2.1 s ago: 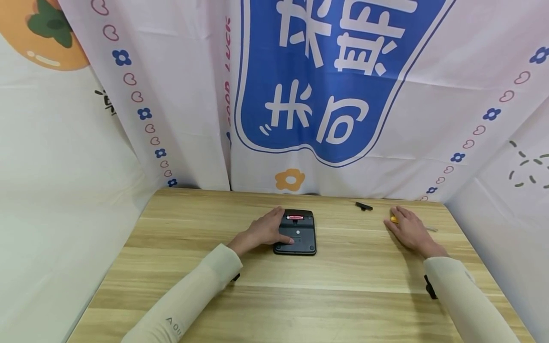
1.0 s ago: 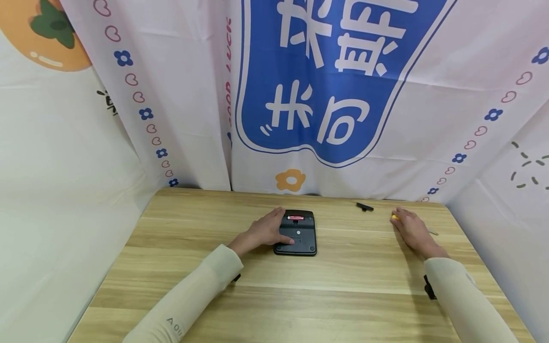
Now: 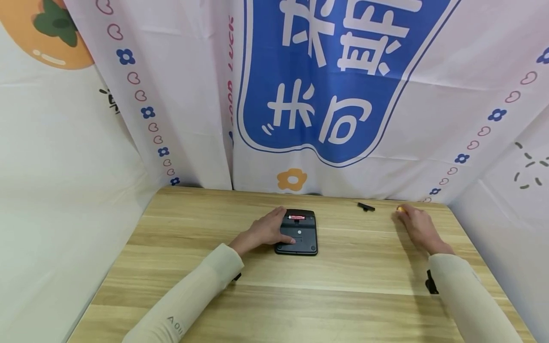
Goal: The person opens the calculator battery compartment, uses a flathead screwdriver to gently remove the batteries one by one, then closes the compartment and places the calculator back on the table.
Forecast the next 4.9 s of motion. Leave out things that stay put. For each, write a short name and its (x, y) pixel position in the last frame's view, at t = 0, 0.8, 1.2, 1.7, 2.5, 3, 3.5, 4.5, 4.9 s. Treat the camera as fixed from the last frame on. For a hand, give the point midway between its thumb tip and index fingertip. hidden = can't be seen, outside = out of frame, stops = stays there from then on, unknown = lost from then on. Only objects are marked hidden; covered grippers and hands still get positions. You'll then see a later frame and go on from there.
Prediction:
yellow-handled screwdriver: (410, 218) (411, 208) (413, 210) (408, 209) (393, 207) (380, 205) (368, 202) (346, 202) (338, 201)
right hand: (390, 212) (394, 198) (401, 194) (400, 196) (388, 187) (379, 185) (368, 183) (348, 181) (340, 181)

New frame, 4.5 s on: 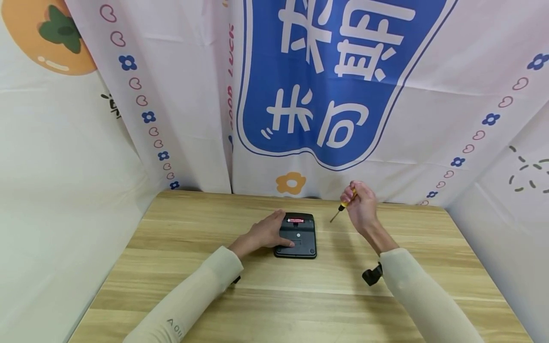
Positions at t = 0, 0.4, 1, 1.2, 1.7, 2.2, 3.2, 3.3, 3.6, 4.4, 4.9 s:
yellow-handled screwdriver: (344, 205) (336, 204) (325, 203) (322, 203) (317, 203) (314, 203) (310, 204) (310, 204) (313, 205) (321, 206) (316, 206)
right hand: (346, 184) (339, 184) (327, 184) (323, 184) (318, 184) (315, 185) (303, 188) (303, 188) (309, 188) (325, 189) (315, 191)

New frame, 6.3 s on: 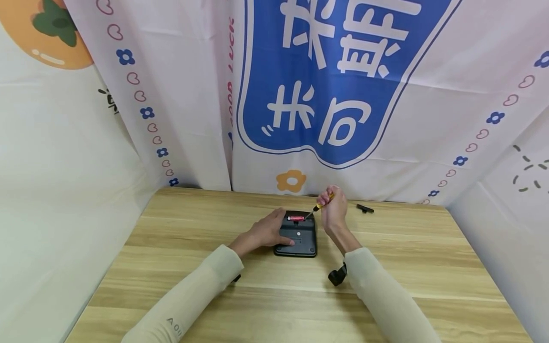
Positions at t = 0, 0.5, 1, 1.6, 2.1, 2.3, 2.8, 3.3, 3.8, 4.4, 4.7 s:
yellow-handled screwdriver: (320, 205) (322, 207) (326, 210) (327, 211) (327, 212) (327, 212) (327, 210) (330, 210) (336, 209) (345, 211) (351, 208)
right hand: (322, 189) (328, 192) (336, 199) (338, 202) (338, 201) (338, 201) (337, 200) (340, 199) (348, 200) (357, 201) (362, 200)

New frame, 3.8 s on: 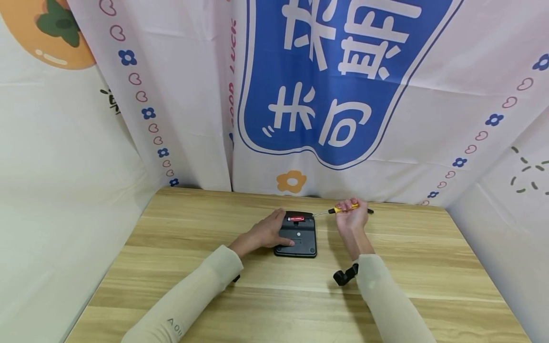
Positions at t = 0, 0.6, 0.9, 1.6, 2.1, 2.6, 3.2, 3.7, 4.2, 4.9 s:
yellow-handled screwdriver: (336, 210) (345, 211) (351, 209) (365, 210) (375, 213) (386, 213) (400, 211) (408, 209) (415, 208) (418, 200)
right hand: (348, 200) (357, 202) (362, 201) (375, 202) (385, 204) (398, 204) (413, 200) (420, 196) (417, 193) (401, 196)

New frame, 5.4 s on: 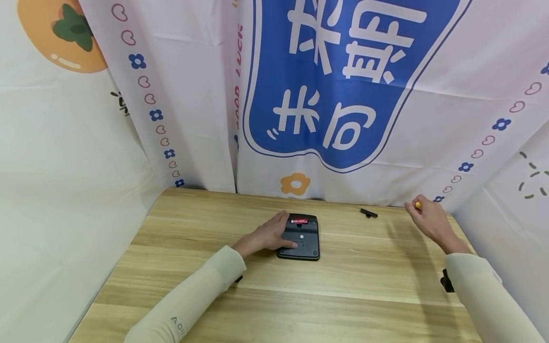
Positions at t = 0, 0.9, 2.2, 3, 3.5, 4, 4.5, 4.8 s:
yellow-handled screwdriver: (419, 207) (416, 218) (419, 232) (420, 232) (420, 234) stops
right hand: (402, 206) (396, 218) (390, 230) (389, 228) (389, 227) (387, 224) (383, 221) (378, 219)

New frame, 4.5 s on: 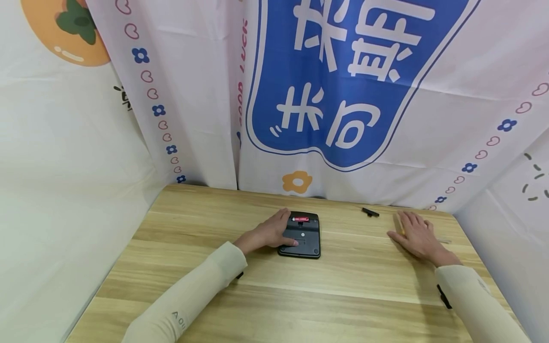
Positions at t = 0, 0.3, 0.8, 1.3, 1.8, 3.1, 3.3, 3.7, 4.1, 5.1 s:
right hand: (385, 221) (380, 218) (372, 216) (367, 215) (361, 215) (342, 219) (340, 219) (336, 219) unknown

